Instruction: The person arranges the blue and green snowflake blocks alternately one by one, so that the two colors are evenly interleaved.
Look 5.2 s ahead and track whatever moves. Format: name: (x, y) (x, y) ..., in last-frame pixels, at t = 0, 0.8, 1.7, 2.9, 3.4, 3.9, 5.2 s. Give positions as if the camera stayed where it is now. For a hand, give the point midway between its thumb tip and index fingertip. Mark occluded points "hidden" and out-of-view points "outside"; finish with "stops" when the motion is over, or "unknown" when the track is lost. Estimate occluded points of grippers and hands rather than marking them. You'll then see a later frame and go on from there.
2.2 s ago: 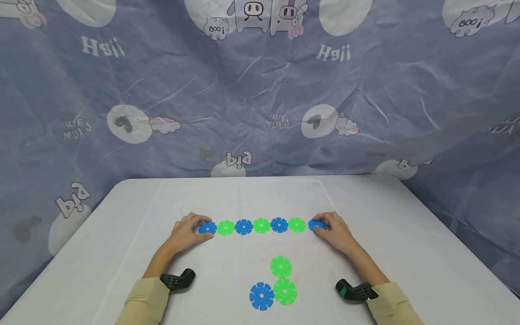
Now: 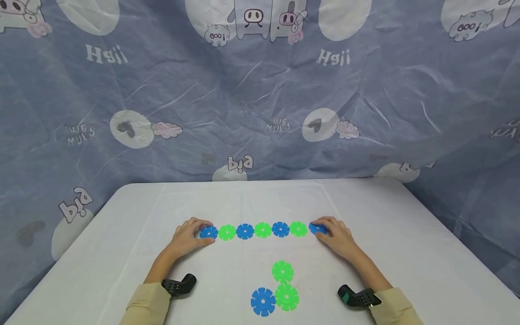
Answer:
right hand: (321, 228) (320, 229) (321, 230) (320, 228) (319, 229) (308, 233) (286, 271)

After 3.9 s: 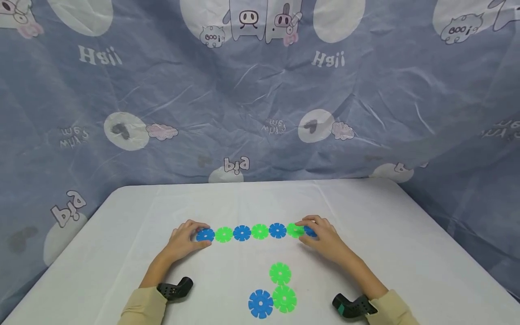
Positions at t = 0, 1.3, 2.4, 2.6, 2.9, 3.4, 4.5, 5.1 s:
green snowflake block: (280, 274) (280, 272) (279, 270) (279, 270) (289, 255) (313, 234) (330, 228) (331, 228)
right hand: (304, 233) (283, 272) (283, 270) (282, 266) (292, 248) (317, 228) (340, 221) (335, 228)

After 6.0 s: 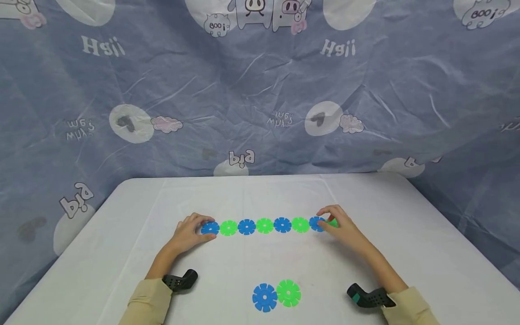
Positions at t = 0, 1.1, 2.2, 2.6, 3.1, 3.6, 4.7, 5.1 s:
blue snowflake block: (264, 297) (264, 296) (301, 246) (331, 223) (352, 217) (357, 218) (354, 222) (354, 223)
right hand: (323, 221) (268, 297) (305, 238) (338, 218) (360, 210) (365, 213) (361, 221) (349, 214)

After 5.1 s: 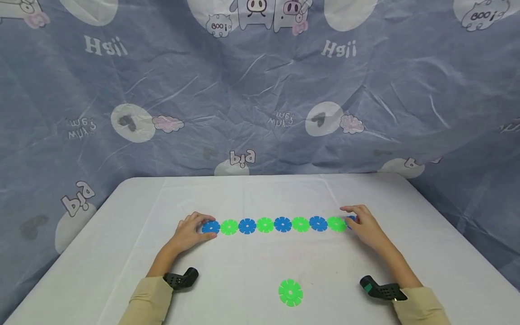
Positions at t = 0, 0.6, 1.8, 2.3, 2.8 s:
green snowflake block: (291, 292) (291, 292) (290, 293) (303, 273) (344, 226)
right hand: (350, 214) (302, 255) (293, 296) (303, 272) (345, 221)

